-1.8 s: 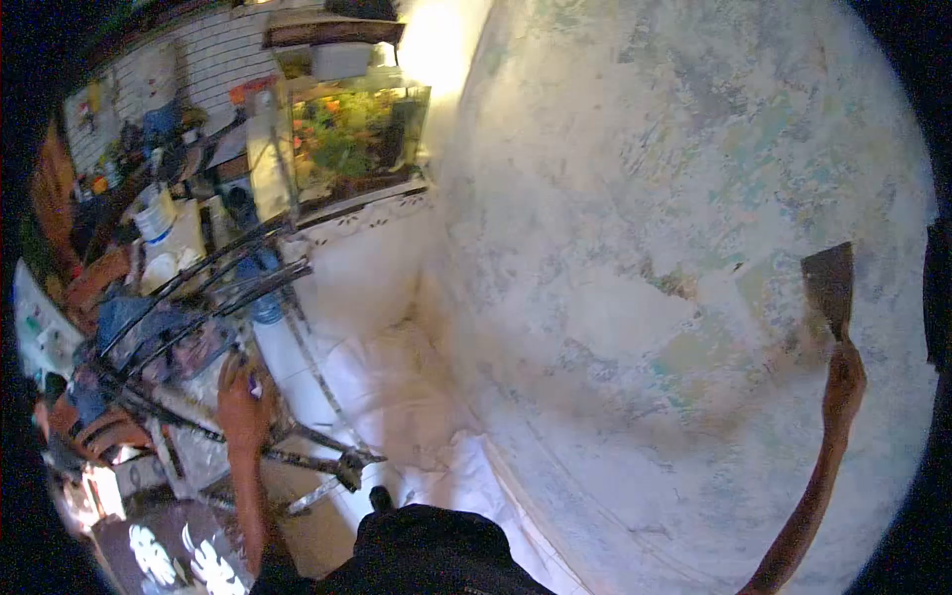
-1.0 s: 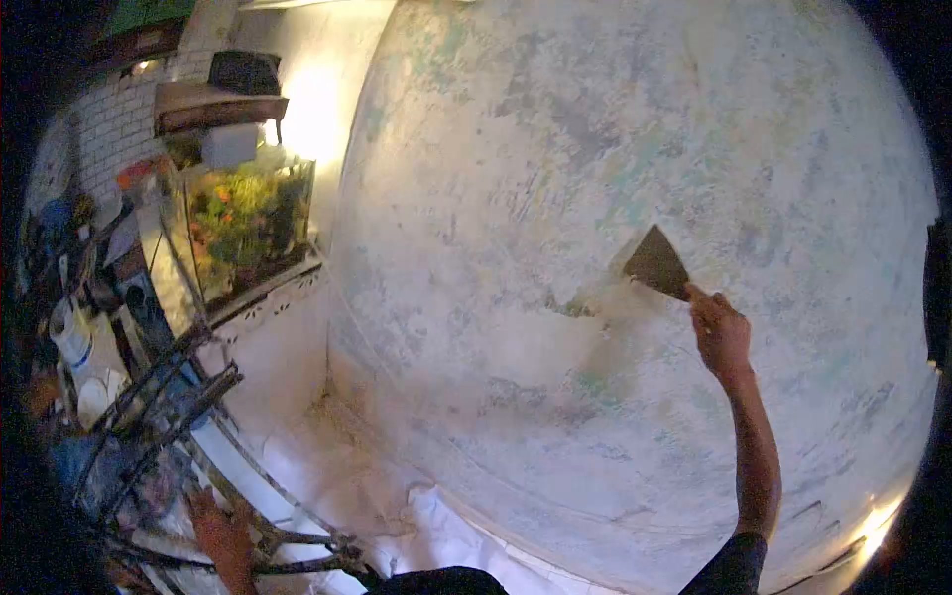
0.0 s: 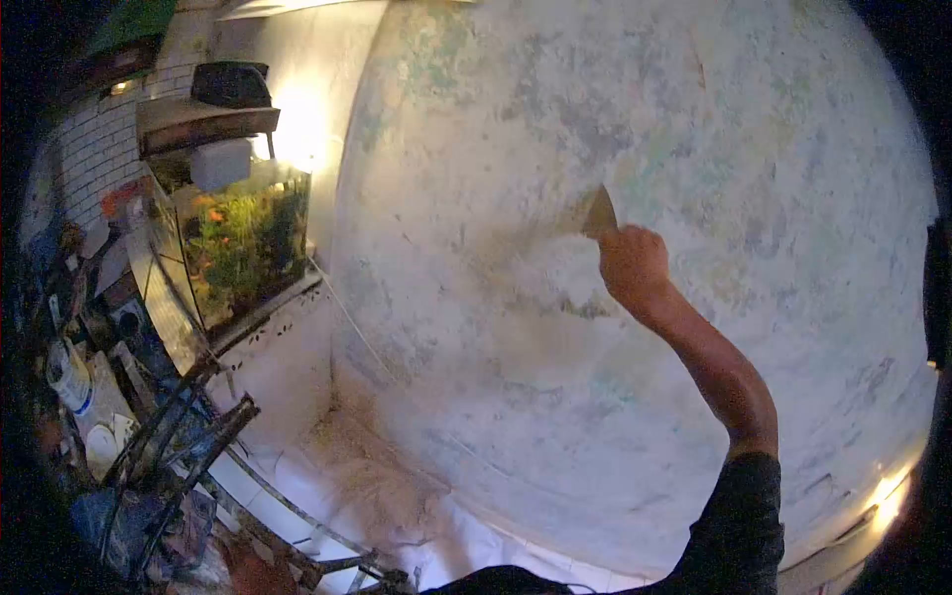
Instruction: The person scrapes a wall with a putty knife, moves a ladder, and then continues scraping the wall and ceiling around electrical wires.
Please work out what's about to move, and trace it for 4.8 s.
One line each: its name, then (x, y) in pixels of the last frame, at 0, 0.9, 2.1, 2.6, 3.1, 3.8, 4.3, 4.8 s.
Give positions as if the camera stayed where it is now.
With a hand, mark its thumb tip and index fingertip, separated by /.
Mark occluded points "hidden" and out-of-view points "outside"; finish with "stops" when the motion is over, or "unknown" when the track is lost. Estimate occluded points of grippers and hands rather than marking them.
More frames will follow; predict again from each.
metal putty knife: (602, 217) (621, 279) (660, 264) (661, 249) (566, 420) (615, 566) (623, 569) (680, 585)
left hand: (277, 543)/(240, 533) (285, 556)/(240, 540) (286, 558)/(247, 538) (289, 552)/(247, 535) (279, 542)/(241, 522) outside outside outside
right hand: (609, 252)/(613, 252) (651, 305)/(645, 290) (693, 258)/(700, 252) (693, 256)/(704, 248) (599, 425)/(610, 431) (627, 568)/(631, 572) (631, 568)/(636, 574) (686, 585)/(690, 592)

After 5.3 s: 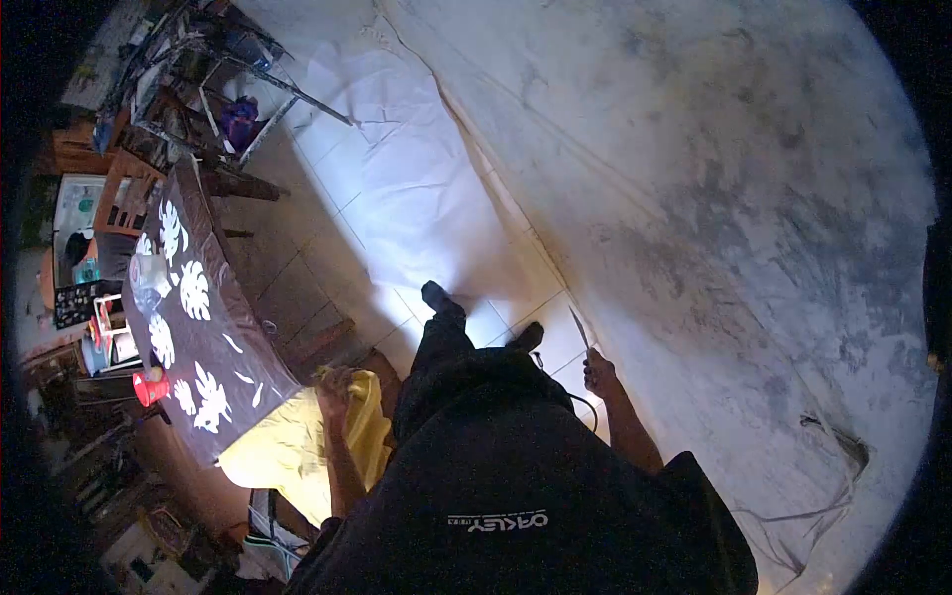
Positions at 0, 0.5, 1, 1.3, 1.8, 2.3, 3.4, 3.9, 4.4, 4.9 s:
metal putty knife: (582, 330) (613, 366) (614, 374) (612, 380) (598, 377) (564, 419) (564, 371) (569, 414) (574, 303) (601, 236)
left hand: (340, 378)/(341, 372) (393, 418)/(400, 410) (406, 416)/(414, 411) (407, 426)/(413, 420) (384, 438)/(388, 432) (376, 421)/(378, 412) (392, 443)/(395, 443) (364, 410)/(374, 408) (365, 334)/(374, 329) (420, 137)/(413, 122)
right hand: (592, 346)/(586, 362) (618, 377)/(615, 391) (618, 389)/(614, 401) (618, 391)/(616, 404) (604, 390)/(603, 403) (572, 426)/(569, 438) (573, 385)/(572, 397) (565, 422)/(565, 434) (568, 341)/(561, 333) (596, 296)/(599, 284)

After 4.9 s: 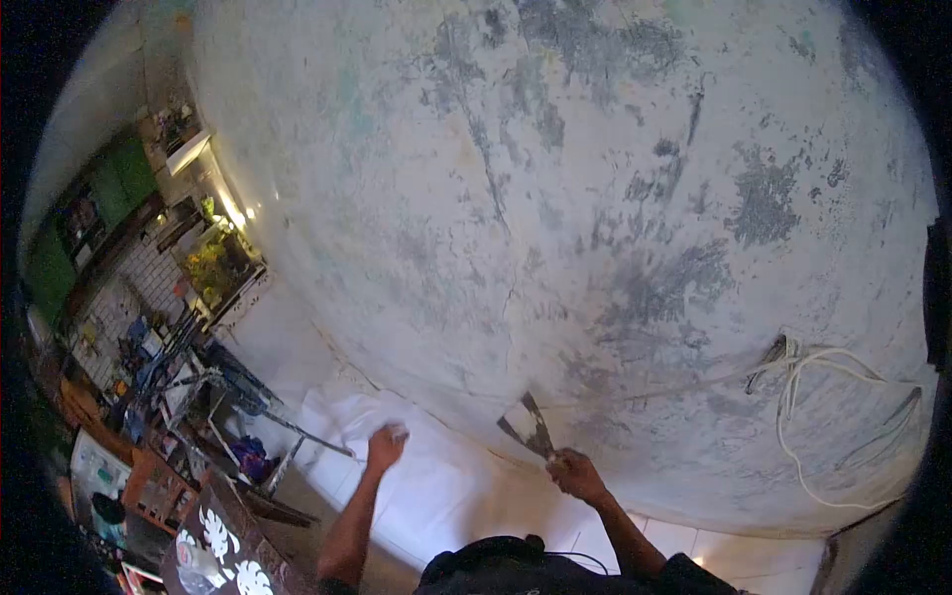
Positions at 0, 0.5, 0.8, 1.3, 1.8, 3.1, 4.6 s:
metal putty knife: (530, 430) (535, 420) (506, 370) (499, 302) (483, 287) (474, 306) (489, 289)
left hand: (408, 433)/(400, 427) (444, 101)/(418, 51) (444, 93)/(413, 45) (446, 97)/(419, 51) (443, 102)/(418, 55) stops
right hand: (549, 461)/(551, 456) (518, 472)/(534, 454) (485, 428)/(520, 405) (491, 350)/(503, 346) (471, 329)/(472, 348) (462, 345)/(449, 368) (485, 328)/(489, 357)

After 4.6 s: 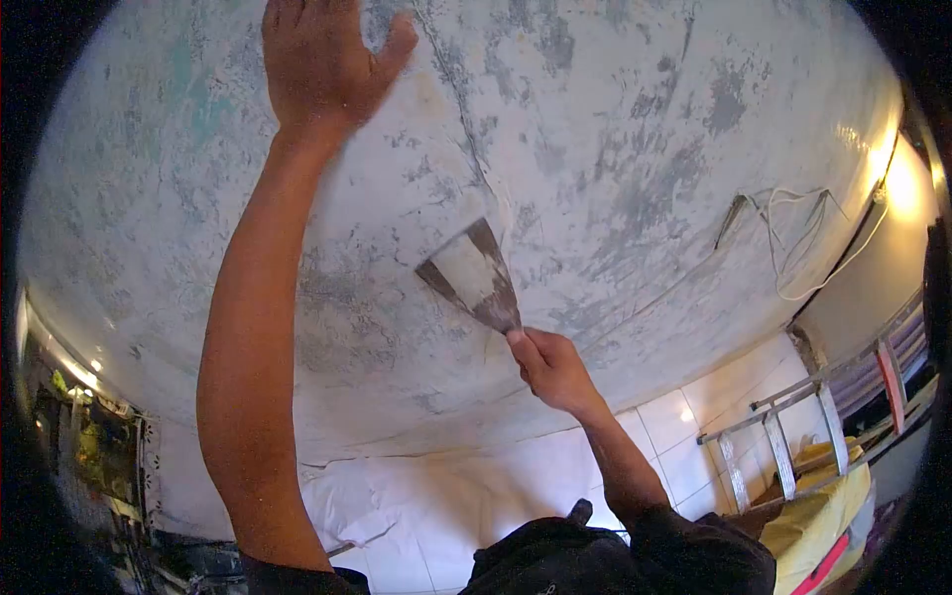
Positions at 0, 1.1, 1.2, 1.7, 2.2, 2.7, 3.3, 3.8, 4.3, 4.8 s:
metal putty knife: (478, 280) (600, 220) (598, 238) (611, 197) (623, 61) (637, 29) (623, 23) (616, 40) (607, 6) outside
left hand: (396, 11)/outside (401, 3)/outside (400, 6)/outside (389, 9)/outside (390, 13)/outside (388, 14)/outside (389, 13)/outside (447, 76)/outside unknown
right hand: (510, 326)/(520, 356) (610, 314)/(619, 277) (614, 320)/(623, 285) (627, 287)/(638, 248) (643, 164)/(643, 115) (668, 131)/(662, 89) (656, 119)/(648, 82) (631, 140)/(628, 97) (630, 104)/(620, 70) (650, 84)/(633, 55)

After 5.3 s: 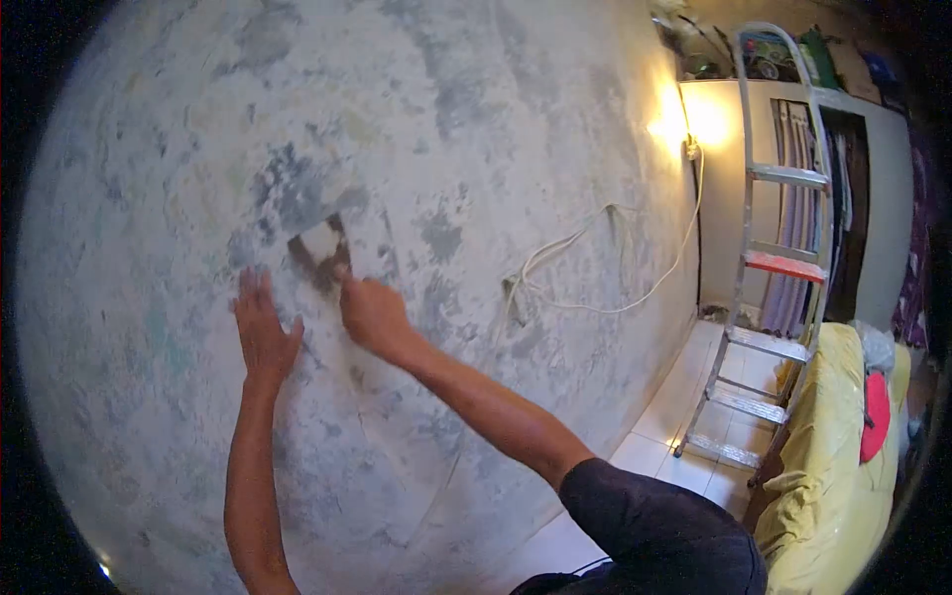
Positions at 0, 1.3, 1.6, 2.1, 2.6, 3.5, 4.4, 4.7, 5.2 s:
metal putty knife: (324, 250) (337, 235) (325, 271) (307, 289) (291, 287) (285, 288) (285, 287) (292, 280) (295, 283)
left hand: (291, 318)/(263, 270) (259, 297)/(236, 259) (262, 300)/(239, 264) (263, 305)/(239, 269) stops
right hand: (352, 298)/(347, 276) (370, 289)/(359, 251) (353, 318)/(342, 289) (337, 321)/(329, 307) (322, 320)/(318, 300) (316, 317)/(315, 300) (316, 311)/(315, 296) (320, 307)/(318, 289) (323, 315)/(320, 296)

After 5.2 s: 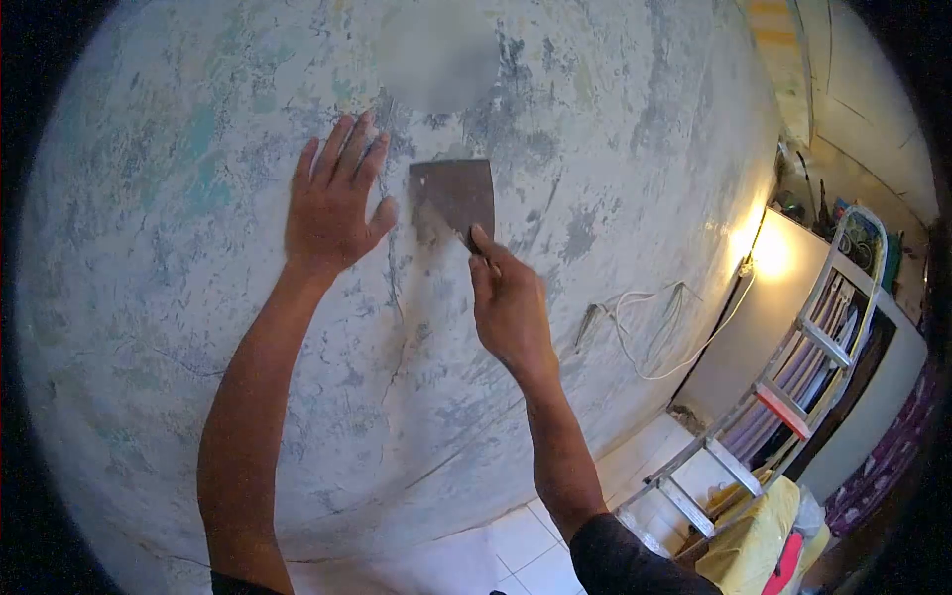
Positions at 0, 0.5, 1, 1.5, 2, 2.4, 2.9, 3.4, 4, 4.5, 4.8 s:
metal putty knife: (460, 196) (463, 195) (467, 221) (505, 433) (567, 308) (608, 239) (623, 184) (616, 157) (573, 200) (592, 47) (537, 155)
left hand: (382, 198)/(386, 135) (383, 194)/(387, 133) (384, 195)/(391, 133) (397, 192)/(403, 136) (416, 193)/(420, 139) (419, 192)/(422, 139) (407, 190)/(413, 136) (399, 187)/(403, 133) (386, 188)/(393, 133) (384, 193)/(395, 134) (380, 195)/(387, 134)
right hand: (481, 258)/(481, 231) (482, 255)/(481, 229) (478, 287)/(482, 253) (517, 471)/(516, 454) (574, 363)/(579, 336) (603, 297)/(611, 270) (631, 225)/(626, 210) (633, 195)/(622, 180) (586, 252)/(580, 231) (613, 75)/(609, 69) (560, 205)/(550, 181)

